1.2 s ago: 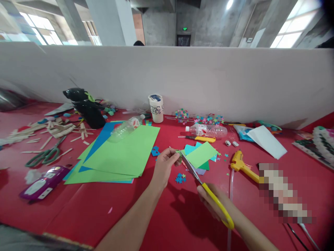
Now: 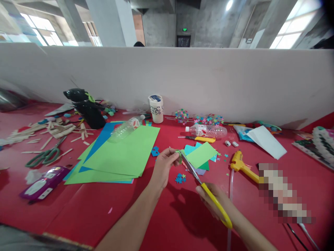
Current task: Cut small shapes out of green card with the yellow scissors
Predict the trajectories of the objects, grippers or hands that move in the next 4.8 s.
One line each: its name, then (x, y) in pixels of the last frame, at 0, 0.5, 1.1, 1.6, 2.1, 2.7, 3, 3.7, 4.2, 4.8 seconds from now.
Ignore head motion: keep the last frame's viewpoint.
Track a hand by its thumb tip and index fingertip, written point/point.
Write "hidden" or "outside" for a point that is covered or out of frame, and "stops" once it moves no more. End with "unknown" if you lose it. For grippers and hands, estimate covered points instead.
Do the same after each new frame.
small piece of light green card: (180, 153) (179, 153) (177, 153) (179, 146) (176, 145) (178, 143) stops

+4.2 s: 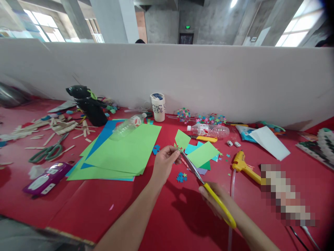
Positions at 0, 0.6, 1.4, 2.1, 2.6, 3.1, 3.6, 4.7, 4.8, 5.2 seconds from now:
small piece of light green card: (182, 140) (182, 140) (181, 141) (181, 143) (181, 143) (180, 143) (180, 145) (184, 147) stops
left hand: (180, 151)/(179, 153) (180, 151)/(179, 153) (179, 152)/(178, 154) (181, 155)/(181, 157) stops
right hand: (197, 186)/(206, 199) (195, 188)/(208, 198) (196, 187)/(207, 199) (199, 190)/(209, 198) (198, 185)/(208, 198) (197, 185)/(207, 198) (198, 185)/(206, 198) (197, 186)/(207, 199) (196, 186)/(207, 198) (204, 181)/(205, 192)

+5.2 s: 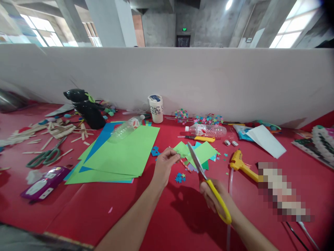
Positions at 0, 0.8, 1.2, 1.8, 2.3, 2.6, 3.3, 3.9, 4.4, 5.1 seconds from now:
yellow-handled scissors: (209, 183) (219, 168) (217, 169) (221, 172) (206, 184) stops
small piece of light green card: (182, 149) (203, 169) (201, 171) (199, 173) (177, 151) stops
left hand: (180, 156)/(179, 159) (183, 177)/(182, 179) (196, 168)/(201, 169) (202, 175)/(203, 173) (181, 156)/(179, 155) (182, 157)/(180, 157) (181, 156)/(181, 154) (181, 156)/(181, 156) stops
right hand: (201, 181)/(203, 192) (207, 172)/(215, 181) (205, 174)/(212, 184) (208, 172)/(213, 183) (198, 190)/(209, 195) (201, 188)/(206, 198) (200, 190)/(203, 200) (198, 188)/(205, 200) (197, 187)/(204, 199) (197, 185)/(205, 199)

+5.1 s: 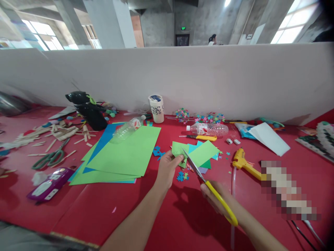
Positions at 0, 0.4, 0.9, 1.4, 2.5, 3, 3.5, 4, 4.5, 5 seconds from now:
left hand: (183, 155)/(184, 157) (182, 154)/(183, 155) (183, 156)/(183, 154) (185, 156)/(185, 155) (183, 155)/(184, 154) (176, 152)/(174, 152) (181, 153)/(180, 153) (179, 153)/(182, 155) stops

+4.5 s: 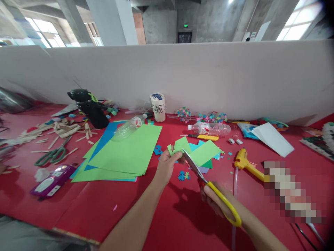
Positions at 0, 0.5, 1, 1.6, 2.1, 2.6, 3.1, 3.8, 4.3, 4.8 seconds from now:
right hand: (204, 186)/(206, 201) (203, 186)/(207, 199) (203, 184)/(209, 199) (202, 184)/(210, 199) (201, 185)/(211, 199) (202, 184)/(207, 198) (202, 184)/(206, 199) (198, 184)/(205, 198) (198, 184)/(208, 196) (197, 186)/(208, 196)

